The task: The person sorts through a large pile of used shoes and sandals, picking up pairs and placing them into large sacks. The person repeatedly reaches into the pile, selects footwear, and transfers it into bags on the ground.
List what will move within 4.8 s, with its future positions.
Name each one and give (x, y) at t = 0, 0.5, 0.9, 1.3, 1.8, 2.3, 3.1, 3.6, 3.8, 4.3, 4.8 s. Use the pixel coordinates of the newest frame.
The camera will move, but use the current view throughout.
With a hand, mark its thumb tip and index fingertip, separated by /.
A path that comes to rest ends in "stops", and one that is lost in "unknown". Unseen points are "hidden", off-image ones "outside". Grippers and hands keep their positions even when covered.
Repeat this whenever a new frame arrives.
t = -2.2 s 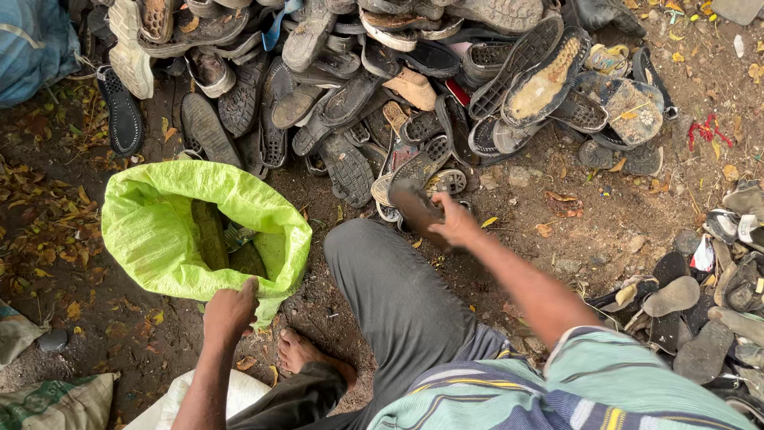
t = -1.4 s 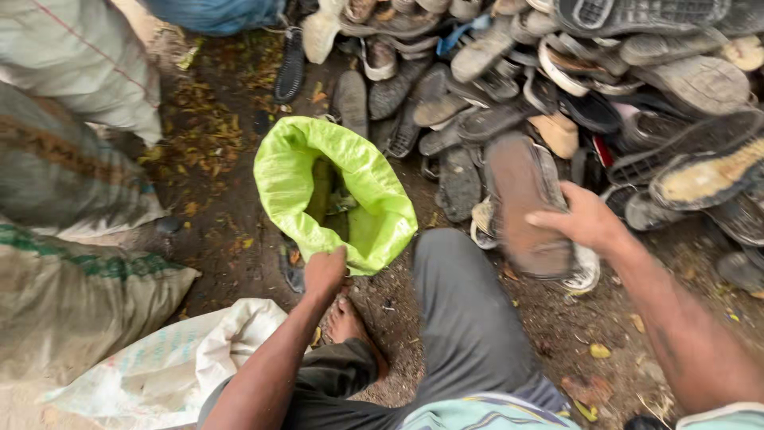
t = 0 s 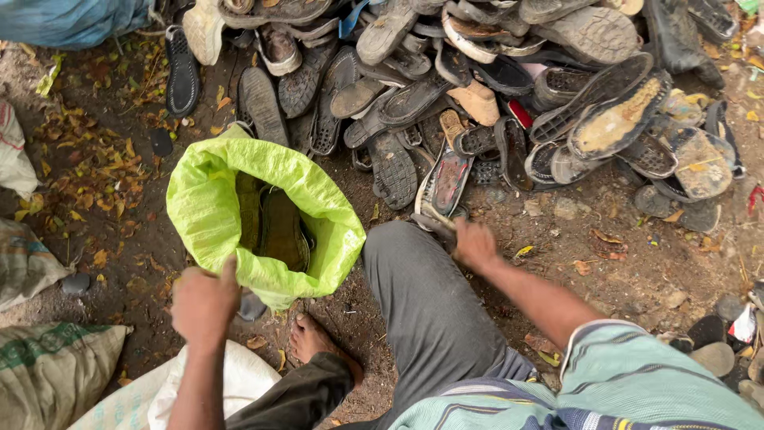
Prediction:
lime green woven sack: (263, 220) (269, 225) (261, 216) (265, 233) (248, 226) (237, 228) (240, 231) (245, 256) (245, 261) (227, 271) (208, 250)
bunch of white-edged soles: (442, 191) (435, 178) (402, 142) (283, 121) (250, 236) (250, 236) (250, 236) (250, 236) (250, 236) hidden hidden
bunch of small tan and grey soles: (452, 125) (452, 125) (452, 125) (452, 125) (452, 125) (374, 175) (407, 215) (422, 208) (442, 140) (241, 237) hidden
left hand: (237, 260)/(212, 287) (243, 258)/(197, 261) (236, 258)/(225, 265) (227, 267)/(202, 269) (190, 283)/(166, 279) (203, 283)/(173, 273) (206, 282)/(190, 272) (178, 249)/(132, 260) (176, 243)/(129, 257) (138, 265)/(139, 247) (128, 266)/(124, 251)
right hand: (453, 238)/(461, 225) (431, 176)/(446, 184) (391, 180)/(414, 170) (267, 183)/(276, 152) (369, 183)/(375, 169) (365, 177)/(385, 170) (427, 243)/(431, 218) (439, 237)/(449, 223) (444, 199)/(472, 177) (238, 244)/(256, 225) (196, 219)/(205, 191)

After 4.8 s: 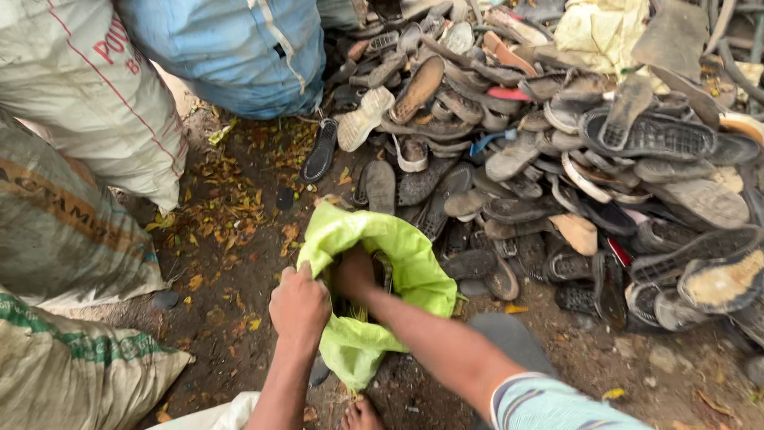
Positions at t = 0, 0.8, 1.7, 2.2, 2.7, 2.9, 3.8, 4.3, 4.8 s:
lime green woven sack: (372, 287) (352, 282) (369, 259) (378, 260) (374, 254) (373, 255) (364, 247) (361, 245) (349, 261)
bunch of short dark soles: (469, 264) (469, 264) (469, 264) (460, 265) (483, 259) (491, 238) (337, 294) stops
small grey-beige sole: hidden hidden hidden hidden hidden hidden (537, 235) (571, 287) outside
left hand: (312, 280)/(308, 267) (309, 274)/(262, 263) (327, 269)/(273, 270) (366, 314)/(342, 304) (378, 314)/(359, 318) (373, 313)/(369, 317) (354, 305)/(352, 306) (353, 303)/(352, 312) (345, 302)/(343, 314)
right hand: (336, 261)/(348, 241) (396, 271)/(412, 236) (443, 277)/(446, 271) (478, 267)/(470, 248) (484, 279)/(500, 275) (493, 273)/(508, 260) (518, 230)/(512, 236) (593, 305)/(600, 305) (739, 293)/(733, 314)

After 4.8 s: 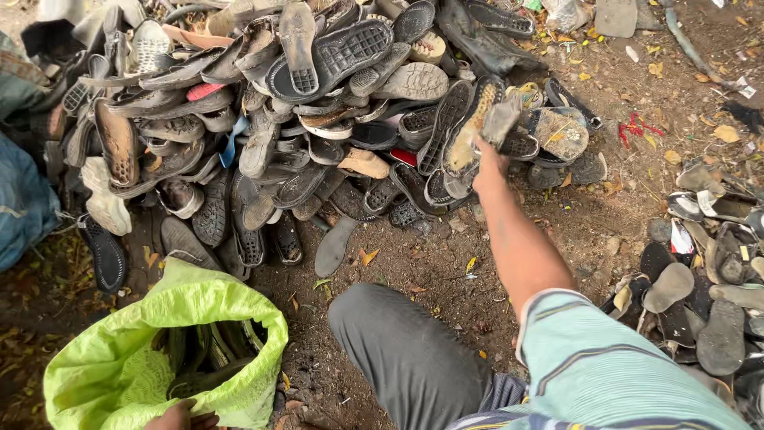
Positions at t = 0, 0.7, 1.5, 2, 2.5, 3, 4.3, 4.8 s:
lime green woven sack: (170, 356) (169, 353) (153, 355) (136, 372) (153, 357) (145, 381) (143, 372) (161, 354)
small grey-beige sole: (499, 124) (453, 140) (233, 214) (129, 355) (128, 373) (145, 367) (168, 365) (147, 346)
large sole with yellow inside: (470, 131) (454, 145) (232, 190) (126, 383) (142, 385) (157, 386) hidden hidden
left hand: (193, 396)/(204, 404) (189, 386)/(199, 393) (166, 392)/(184, 408) (160, 424)/outside (173, 423)/outside outside outside (94, 398)/(88, 398)
right hand: (479, 144)/(492, 158) (477, 146)/(480, 160) (271, 208)/(279, 195) (174, 384)/(155, 344) (184, 388)/(157, 350) (187, 366)/(162, 345) (172, 344)/(138, 350) (162, 381)/(159, 331)

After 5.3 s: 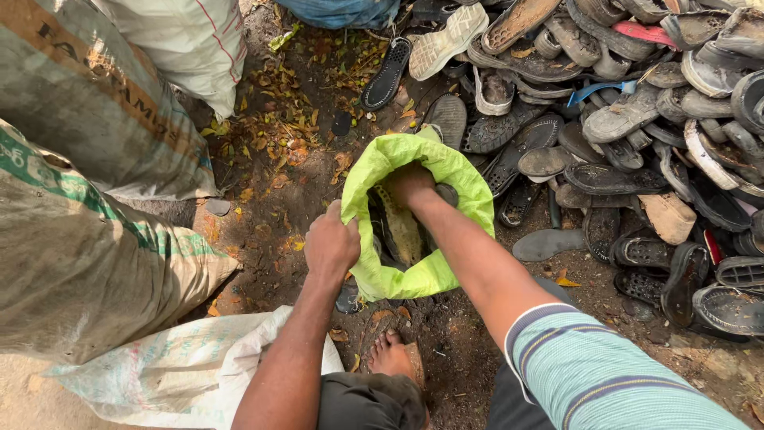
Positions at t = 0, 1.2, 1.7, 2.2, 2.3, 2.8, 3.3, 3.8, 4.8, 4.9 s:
lime green woven sack: (417, 215) (410, 207) (398, 204) (387, 202) (385, 198) (385, 192) (391, 193) (412, 198) (407, 216) (414, 213)
bunch of black soles: (731, 311) outside (663, 358) outside (732, 427) (697, 324) (708, 309) (624, 228) (412, 236) (418, 240)
long dark waffle-pattern sole: outside outside (762, 312) (666, 329) stops
left hand: (353, 220)/(338, 205) (379, 206)/(369, 200) unknown
right hand: (382, 179)/(389, 166) outside (698, 367)/(684, 361) outside outside (698, 330)/(736, 316) (700, 323)/(736, 309) (618, 244)/(642, 202) (404, 251)/(384, 216) (399, 256)/(385, 213)

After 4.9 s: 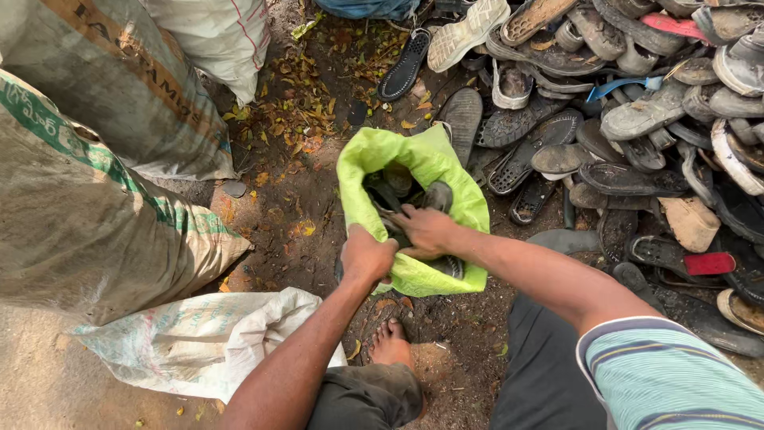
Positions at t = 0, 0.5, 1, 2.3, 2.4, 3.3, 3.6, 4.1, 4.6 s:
lime green woven sack: (412, 209) (415, 210) (419, 211) (403, 213) (399, 209) (378, 206) (379, 205) (377, 203) (383, 208)
bunch of black soles: (418, 236) (414, 228) (400, 219) (386, 224) stops
long dark waffle-pattern sole: (666, 344) (666, 344) (666, 344) (666, 344) (666, 344) (652, 308) (594, 324) (599, 296) (673, 327)
flat dark grey sole: (709, 325) (709, 325) (709, 325) (709, 325) (709, 325) (709, 325) (709, 325) (709, 325) (728, 341)
left hand: (389, 242)/(362, 237) (384, 239)/(359, 235) (379, 247)/(354, 239) (342, 224)/(324, 217) (346, 223)/(324, 216) (323, 224)/(290, 216) (323, 227)/(290, 214) (320, 226)/(291, 217) (327, 230)/(301, 233)
right hand: (398, 251)/(388, 209) (426, 234)/(430, 225) (402, 251)/(404, 227) (546, 246)/(554, 227) (594, 273)/(608, 259) (634, 330)/(650, 322) (606, 340)/(591, 323) (604, 311)/(613, 285) (672, 349)/(678, 313)

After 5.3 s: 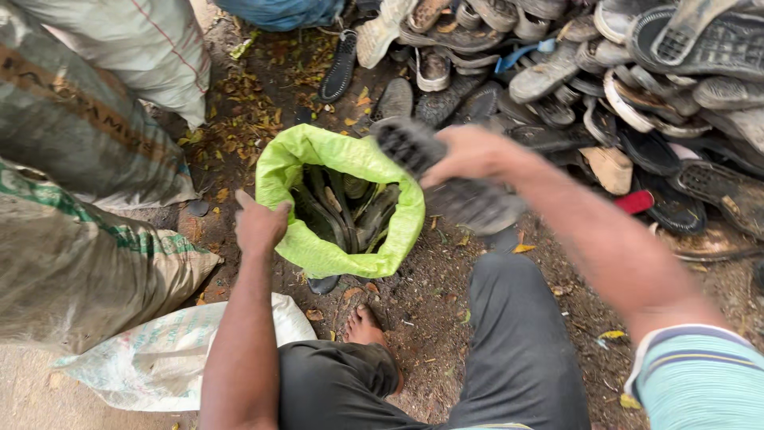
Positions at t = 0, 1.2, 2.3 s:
lime green woven sack: (339, 201) (351, 203) (368, 184)
left hand: (285, 206)/(237, 194) (415, 218)/(412, 184) (366, 181)/(341, 151)
right hand: (434, 185)/(437, 165) (419, 205)/(421, 204) (667, 231)/(673, 225)

